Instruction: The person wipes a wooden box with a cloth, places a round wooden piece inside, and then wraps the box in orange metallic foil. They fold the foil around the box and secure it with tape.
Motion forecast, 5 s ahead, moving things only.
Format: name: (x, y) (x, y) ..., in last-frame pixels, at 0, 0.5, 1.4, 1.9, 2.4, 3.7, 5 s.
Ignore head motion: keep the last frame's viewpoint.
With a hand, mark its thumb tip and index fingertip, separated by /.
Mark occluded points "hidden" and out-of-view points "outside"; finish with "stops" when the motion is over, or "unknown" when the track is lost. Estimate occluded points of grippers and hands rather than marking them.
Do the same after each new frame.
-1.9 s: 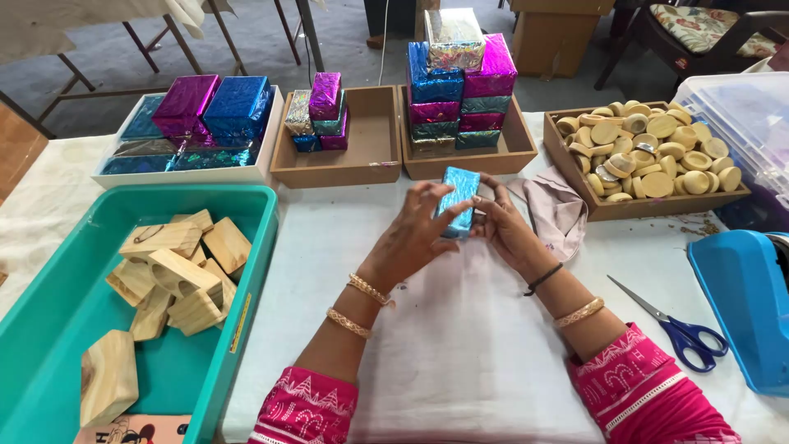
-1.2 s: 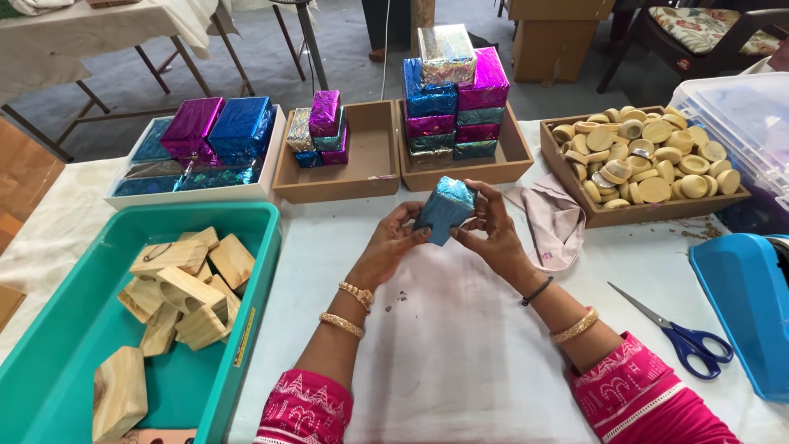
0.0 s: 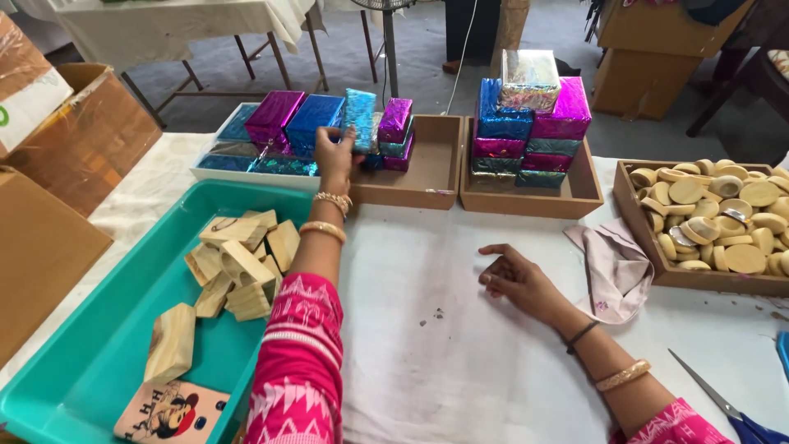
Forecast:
wooden box with swivel lid: (170, 344) (170, 344) (170, 344) (170, 344) (153, 302) (439, 234) (488, 234)
pale pink cloth: (614, 269) (614, 269) (614, 269) (614, 269) (614, 269) (590, 280) (482, 265)
left hand: (355, 125)/(343, 133) (354, 115)/(353, 124) (341, 107)/(342, 114) (205, 270)/(177, 264) (164, 315)/(148, 288) (444, 236)/(446, 217) (477, 212)/(484, 207)
right hand: (486, 275)/(481, 254) (480, 275)/(475, 265) (483, 274)/(477, 265) (480, 270)/(471, 264) (477, 276)/(471, 269) (586, 233)/(599, 232) (470, 284)/(477, 248)

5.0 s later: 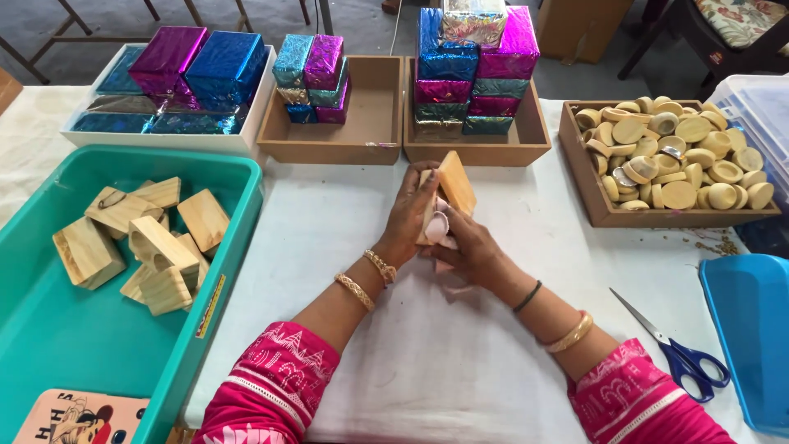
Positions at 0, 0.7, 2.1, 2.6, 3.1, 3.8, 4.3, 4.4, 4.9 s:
wooden box with swivel lid: (444, 197) (472, 245) (448, 193) (472, 238) (446, 213) (488, 216) stops
pale pink cloth: (439, 232) (500, 190) (443, 221) (503, 175) (478, 217) (476, 197) (512, 210) (517, 212) (505, 215)
round wooden piece: hidden hidden hidden hidden hidden hidden (513, 159) (487, 165) (469, 178)
left hand: (431, 173)/(438, 167) (488, 229)/(496, 207) (438, 181)/(442, 168) (474, 220)/(488, 202) (431, 197)/(382, 145) (585, 147)/(605, 140) (518, 151)/(526, 144) (495, 155)/(503, 152) (474, 184)/(481, 177)
right hand: (426, 251)/(433, 213) (517, 167)/(512, 196) (430, 251)/(441, 228) (497, 189)/(512, 166) (476, 194)/(483, 192) (473, 212)/(479, 196) (529, 175)/(523, 168) (515, 184)/(525, 158) (500, 191)/(503, 178)

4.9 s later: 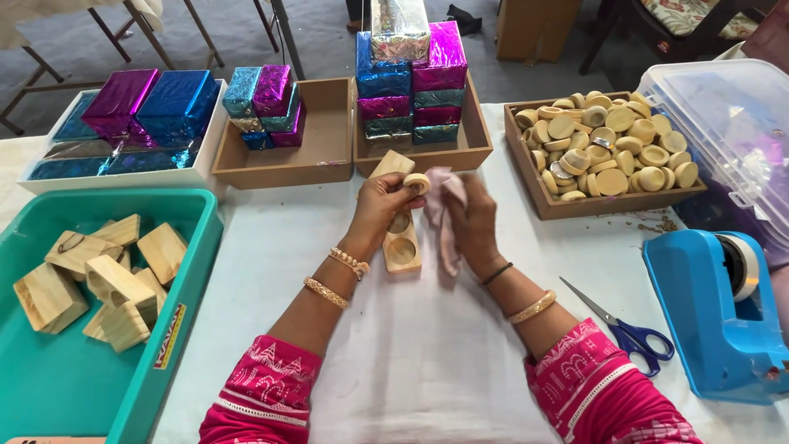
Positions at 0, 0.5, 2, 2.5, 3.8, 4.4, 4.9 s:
pale pink cloth: (444, 216) (427, 188) (408, 208) (411, 211) (445, 243) (437, 201) (428, 195)
round wooden piece: (417, 184) hidden hidden (398, 253) stops
round wooden piece: hidden hidden hidden hidden (430, 269) (447, 270) hidden
left hand: (419, 189)/(425, 182) (403, 181)/(417, 178) (544, 166)/(543, 147) (558, 148)/(559, 143) (511, 169)/(503, 164) (454, 279)/(464, 261) (615, 140)/(638, 111)
right hand: (442, 194)/(443, 180) (433, 217)/(414, 187) (420, 226)/(415, 210) (415, 221)/(416, 213) (440, 200)/(445, 181) (449, 184)/(443, 185) (459, 195)/(453, 189)

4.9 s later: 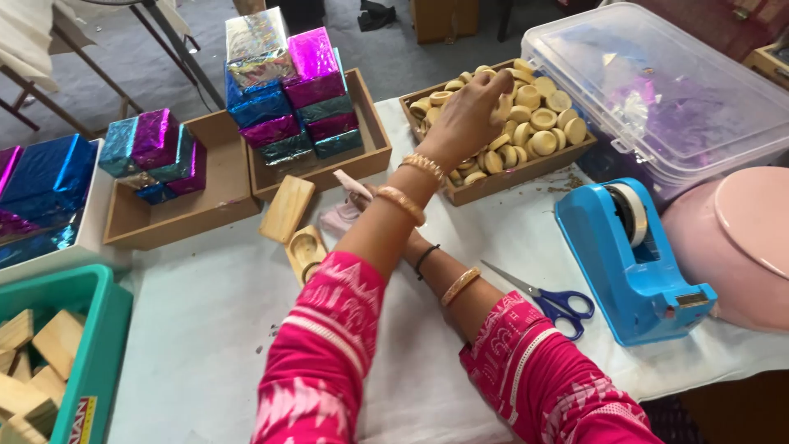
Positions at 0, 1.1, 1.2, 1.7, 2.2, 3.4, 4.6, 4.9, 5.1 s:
wooden box with swivel lid: (298, 234) (298, 234) (298, 234) (298, 234) (298, 234) (291, 255) (289, 249) stops
pale pink cloth: (345, 207) (371, 239) (372, 234) (326, 259) (334, 259) (330, 223) stops
round wooden piece: hidden (429, 158) (381, 186) (315, 222) (329, 241) (295, 249) hidden hidden hidden
left hand: (497, 121)/(507, 89) (431, 145)/(426, 135) (376, 176)/(377, 167) (310, 216)/(308, 206) (327, 240)/(317, 230) (295, 230)/(270, 199) (300, 263)/(298, 225) (272, 245)/(259, 214) (219, 287)/(206, 261)
right hand: (374, 201)/(370, 196) (364, 192)/(361, 180) (376, 180)/(363, 180) (333, 210)/(317, 204) (338, 198)/(327, 210) (307, 251)/(309, 226) (326, 267)/(320, 218) (321, 264)/(316, 215) (321, 259)/(316, 215)

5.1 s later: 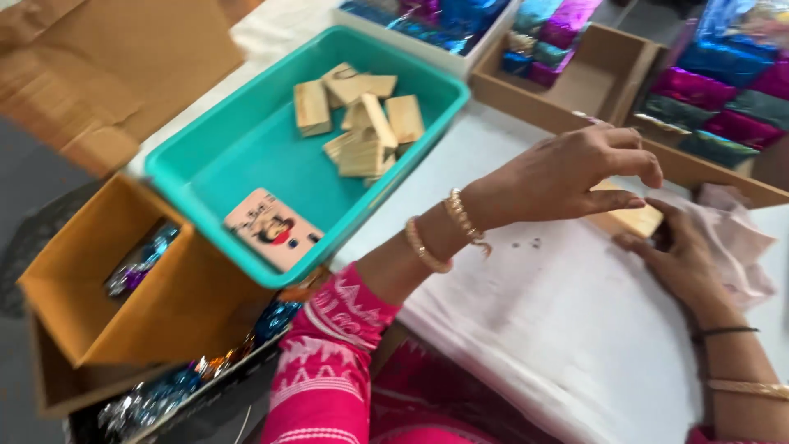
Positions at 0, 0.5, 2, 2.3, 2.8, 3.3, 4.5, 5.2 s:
wooden box with swivel lid: (626, 216) (612, 207) stops
crumpled blue foil: hidden hidden (24, 256) (11, 273) outside outside outside hidden
orange metallic foil sheet: hidden hidden hidden (49, 263) (49, 263) (49, 263) (97, 241) (222, 151)
left hand: (639, 213)/(651, 184) (129, 181)/(123, 192) (134, 204)/(141, 189) (187, 261)/(204, 250) (133, 233)/(128, 214) (134, 248)/(136, 236) (164, 245)/(137, 217) (178, 277)/(193, 265)
right hand: (615, 243)/(642, 204) (615, 240)/(648, 206) (543, 202)/(538, 185) (453, 235)/(441, 212) (464, 234)/(457, 218) (470, 233)/(465, 222) (164, 245)/(159, 219) (315, 145)/(309, 133)

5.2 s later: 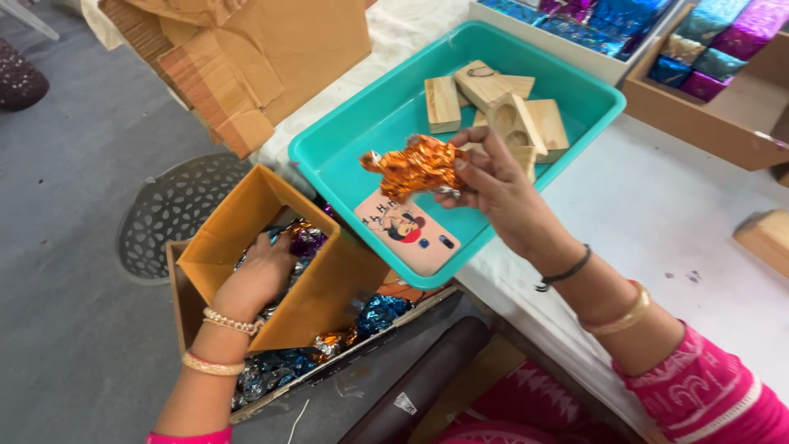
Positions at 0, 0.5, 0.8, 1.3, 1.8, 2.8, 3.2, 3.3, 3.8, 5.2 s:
orange metallic foil sheet: (417, 168) (646, 225) (731, 250) outside outside outside outside outside outside (785, 285)
left hand: (286, 270)/(299, 260) (265, 293)/(274, 275) (239, 275)/(244, 258) (223, 252)/(233, 223) (259, 211)/(243, 202) (773, 235)/(770, 213) outside (786, 236)/(778, 211) (766, 213)/(769, 165) (771, 266)/(755, 241)
right hand: (462, 160)/(455, 146) (667, 223)/(645, 201) (748, 255)/(724, 234) (768, 267)/(767, 244) (765, 286)/(780, 239) outside outside outside outside outside

